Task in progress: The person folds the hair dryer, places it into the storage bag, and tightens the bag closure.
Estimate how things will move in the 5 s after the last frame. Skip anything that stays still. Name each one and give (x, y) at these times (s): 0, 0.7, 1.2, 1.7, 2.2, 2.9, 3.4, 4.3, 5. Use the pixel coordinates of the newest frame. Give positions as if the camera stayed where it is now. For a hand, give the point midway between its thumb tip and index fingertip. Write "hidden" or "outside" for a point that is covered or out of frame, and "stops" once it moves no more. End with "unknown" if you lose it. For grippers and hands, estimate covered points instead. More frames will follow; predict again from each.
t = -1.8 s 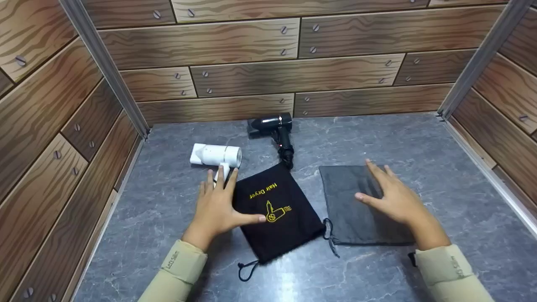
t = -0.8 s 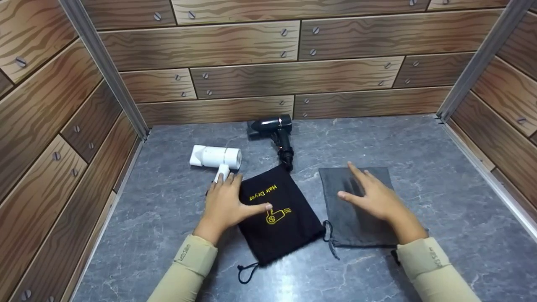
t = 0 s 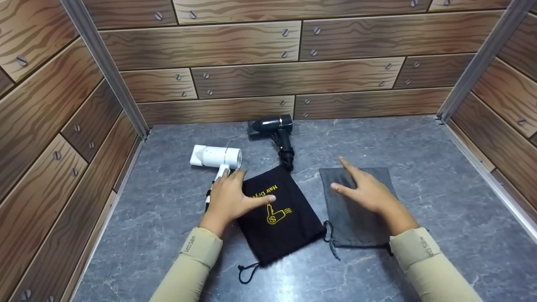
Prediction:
left hand: (268, 185) (269, 177) (266, 169) (267, 166) (270, 163) (275, 161) (273, 154) stops
right hand: (343, 173) (342, 167) (336, 164) (330, 163) (325, 163) (315, 161) (309, 156) (301, 153) (297, 151)

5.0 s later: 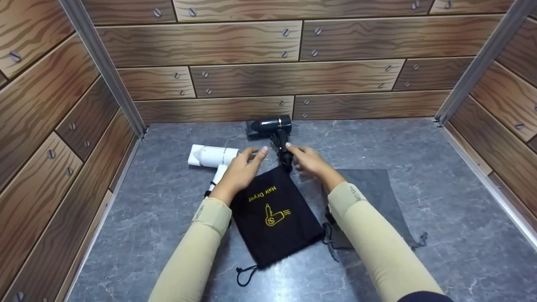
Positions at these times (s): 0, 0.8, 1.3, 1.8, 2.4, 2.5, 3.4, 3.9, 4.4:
black folding hair dryer: (277, 131) (276, 129) (276, 129) (276, 129) (279, 129) (280, 129) (284, 132) (287, 140) (288, 147)
left hand: (272, 153) (266, 150) (260, 148) (259, 151) (260, 150) (261, 150) (263, 152) (262, 149) (272, 151)
right hand: (296, 152) (293, 152) (287, 154) (290, 154) (294, 151) (296, 150) (307, 156) (321, 163) (325, 168)

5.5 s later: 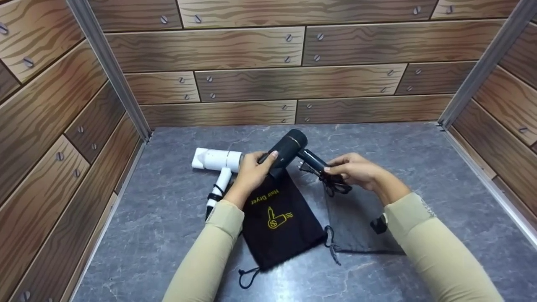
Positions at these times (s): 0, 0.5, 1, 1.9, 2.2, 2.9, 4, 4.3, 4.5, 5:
black folding hair dryer: (292, 152) (294, 151) (292, 146) (303, 142) (309, 143) (357, 139) (361, 147) (360, 148) (359, 150) (357, 160)
left hand: (283, 160) (285, 157) (281, 153) (295, 153) (304, 156) (352, 207) (356, 237) (354, 219) (351, 211) (341, 195)
right hand: (330, 172) (330, 173) (326, 170) (322, 158) (326, 160) (371, 158) (379, 165) (379, 166) (380, 168) (383, 175)

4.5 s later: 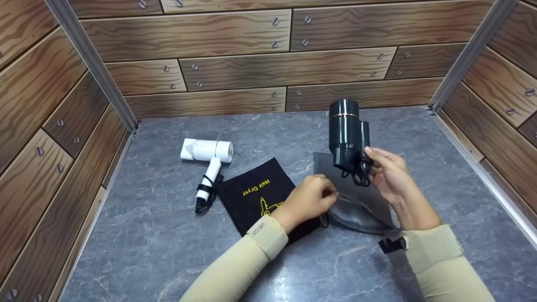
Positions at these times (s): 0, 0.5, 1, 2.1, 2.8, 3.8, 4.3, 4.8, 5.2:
black folding hair dryer: (347, 136) (347, 146) (344, 164) (335, 200) (343, 194) (336, 186) (330, 177) stops
gray drawstring bag: (353, 195) (348, 193) (340, 195) (337, 169) (326, 163) (315, 159) (311, 157) (309, 154) (314, 154)
left hand: (341, 197) (330, 182) (325, 173) (325, 165) (322, 167) (323, 166) stops
right hand: (369, 154) (372, 161) (368, 175) (362, 200) (369, 197) (359, 188) (349, 180) (347, 176) (351, 173)

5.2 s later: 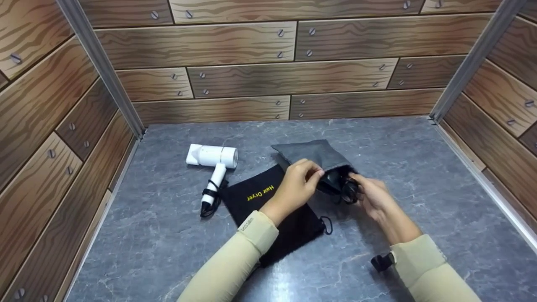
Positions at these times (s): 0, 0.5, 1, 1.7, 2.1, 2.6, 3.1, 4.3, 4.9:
black folding hair dryer: (334, 180) (335, 183) (326, 185) (324, 192) (324, 192) (324, 192) (320, 185) (320, 161) (323, 160)
left hand: (329, 176) (329, 177) (323, 174) (321, 176) (316, 184) (307, 202) (306, 192) (289, 164) (273, 160)
right hand: (354, 180) (355, 178) (346, 188) (359, 197) (357, 203) (360, 201) (360, 189) (383, 163) (392, 166)

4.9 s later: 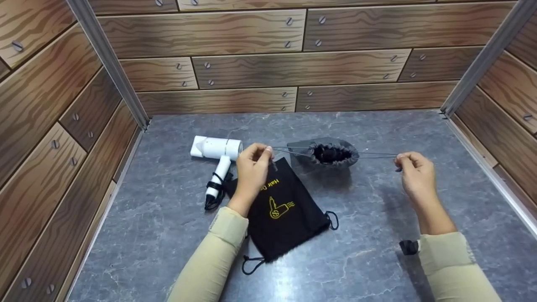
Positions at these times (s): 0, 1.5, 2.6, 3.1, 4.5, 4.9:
left hand: (279, 154) (280, 172) (301, 180) (294, 182) (246, 176) (236, 178)
right hand: (401, 162) (413, 177) (403, 171) (382, 160) (343, 151) (333, 149)

